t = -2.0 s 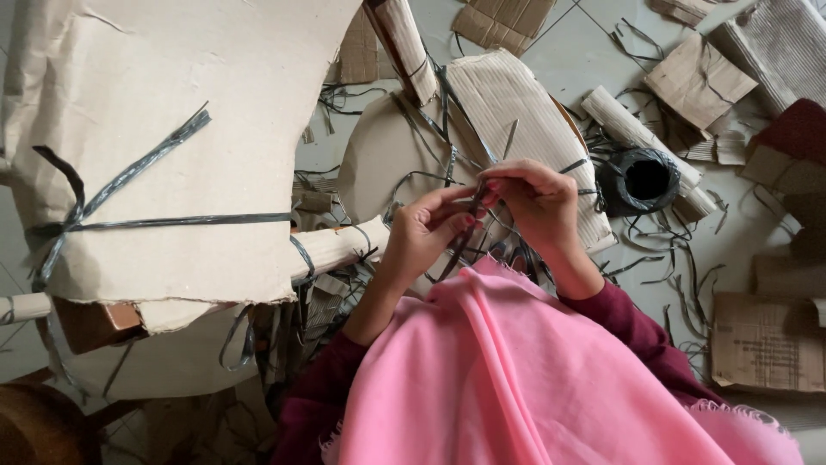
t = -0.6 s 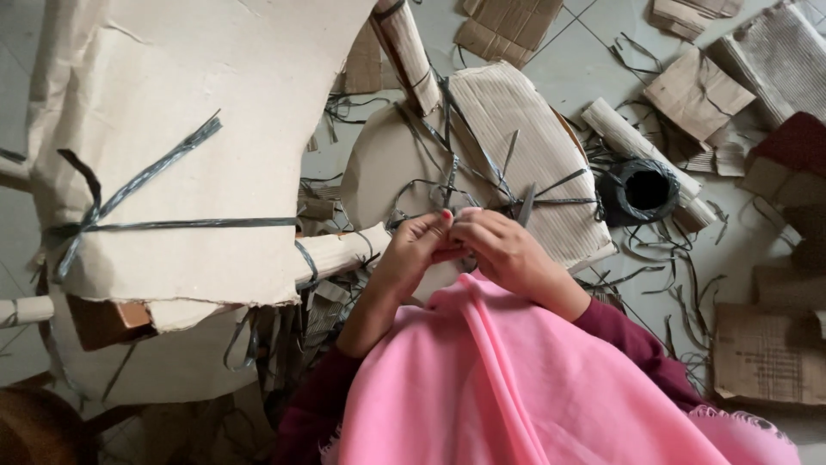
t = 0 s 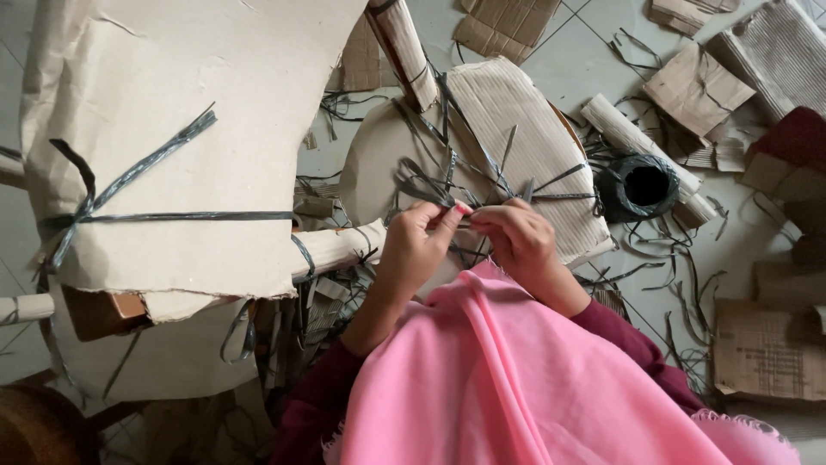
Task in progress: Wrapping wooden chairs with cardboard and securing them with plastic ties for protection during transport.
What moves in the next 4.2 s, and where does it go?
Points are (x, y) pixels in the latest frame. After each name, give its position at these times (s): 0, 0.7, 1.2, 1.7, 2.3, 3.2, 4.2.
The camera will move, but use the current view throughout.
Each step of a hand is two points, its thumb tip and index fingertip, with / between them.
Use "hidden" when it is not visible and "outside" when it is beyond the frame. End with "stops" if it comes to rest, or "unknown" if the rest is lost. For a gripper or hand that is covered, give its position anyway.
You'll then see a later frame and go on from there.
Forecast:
black plastic tie string: (465, 214) (469, 220) (471, 216) (470, 217) (473, 214) (459, 205) (486, 209)
left hand: (460, 211)/(455, 222) (463, 222)/(467, 214) (473, 223)/(472, 217) (465, 219)/(466, 212) (462, 221)/(468, 215) (448, 190)/(449, 183) (468, 222)/(469, 224)
right hand: (477, 221)/(471, 219) (472, 225)/(481, 224) (476, 208)/(477, 214) (464, 226)/(472, 213) (478, 219)/(474, 226) (472, 218)/(473, 214) (489, 177)/(480, 179)

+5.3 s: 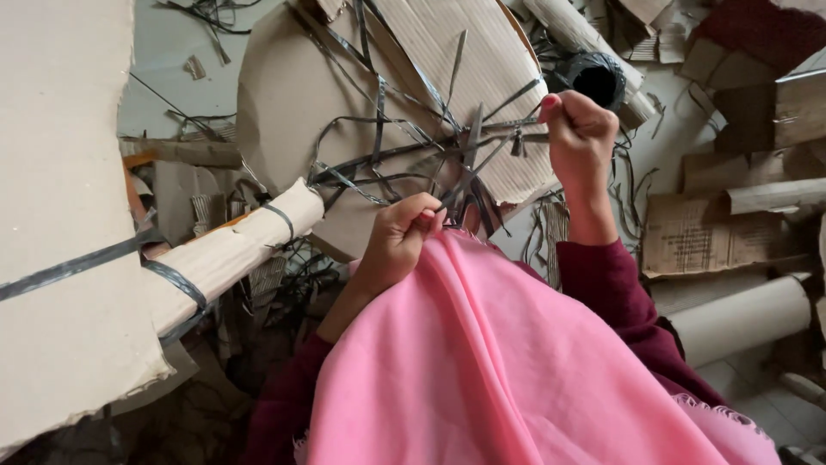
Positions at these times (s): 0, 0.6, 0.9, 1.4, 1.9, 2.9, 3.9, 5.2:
black plastic tie string: (483, 163) (429, 161) (489, 173) (453, 131) (465, 146) (495, 171) (485, 179) (485, 208)
left hand: (436, 204)/(439, 232) (428, 172)/(443, 174) (488, 186)/(488, 181) (461, 143)/(469, 140) (476, 145)/(478, 137) (512, 200)/(515, 201) (491, 183)/(496, 192) (488, 212)/(495, 207)
right hand: (541, 95)/(536, 121) (476, 193)/(483, 188) (496, 183)/(491, 175) (525, 176)/(511, 168) (499, 182)/(478, 183) (489, 174)/(487, 166) (496, 194)/(496, 188) (498, 224)/(489, 221)

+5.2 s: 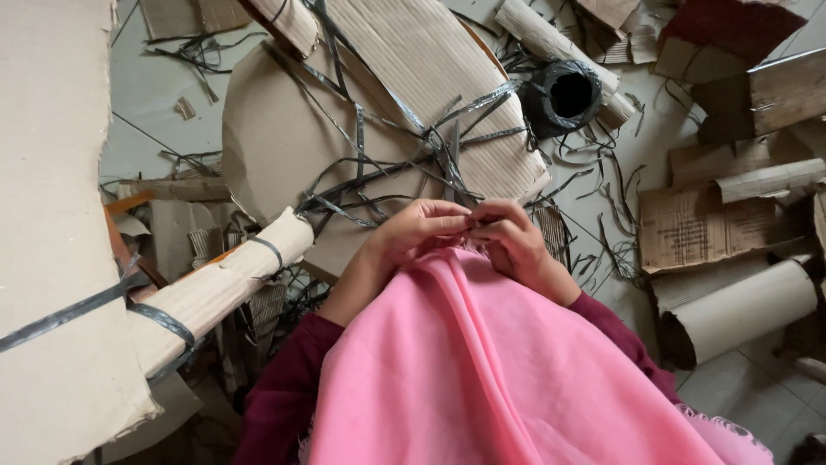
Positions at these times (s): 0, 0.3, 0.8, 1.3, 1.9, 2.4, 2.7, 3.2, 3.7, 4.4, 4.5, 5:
black plastic tie string: (467, 220) (460, 227) (465, 224) (455, 220) (464, 221) (459, 216) (460, 218) (454, 217) (452, 215) (458, 214) (455, 213) (443, 220)
left hand: (470, 223)/(478, 218) (453, 217)/(466, 226) (463, 233)/(465, 226) (450, 223)/(458, 214) (463, 223)/(462, 218) (458, 221)/(452, 214) (457, 221)/(458, 216) (450, 218)/(451, 213) (445, 219)/(454, 210) (456, 220)/(459, 207) (455, 215)/(455, 212) (437, 197)/(435, 207)
right hand: (480, 234)/(471, 232) (468, 242)/(465, 244) (463, 245)/(461, 238) (456, 250)/(455, 240) (470, 213)/(480, 204) (459, 224)/(465, 213) (469, 217)/(467, 211) (462, 220)/(459, 211) (455, 219)/(457, 216) (462, 223)/(458, 222) (457, 226)/(453, 222) (445, 243)/(443, 236)

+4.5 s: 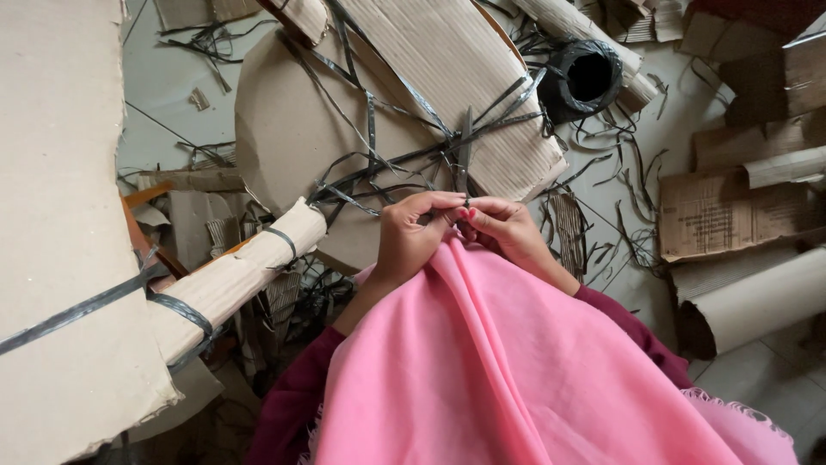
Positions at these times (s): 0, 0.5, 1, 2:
black plastic tie string: (465, 204) (453, 211) (476, 193) (443, 211)
left hand: (465, 206)/(465, 203) (446, 188)/(444, 198) (480, 218)/(472, 183) (426, 206)/(441, 222)
right hand: (467, 217)/(463, 212) (455, 234)/(453, 227) (474, 204)/(475, 199) (462, 198)/(460, 200)

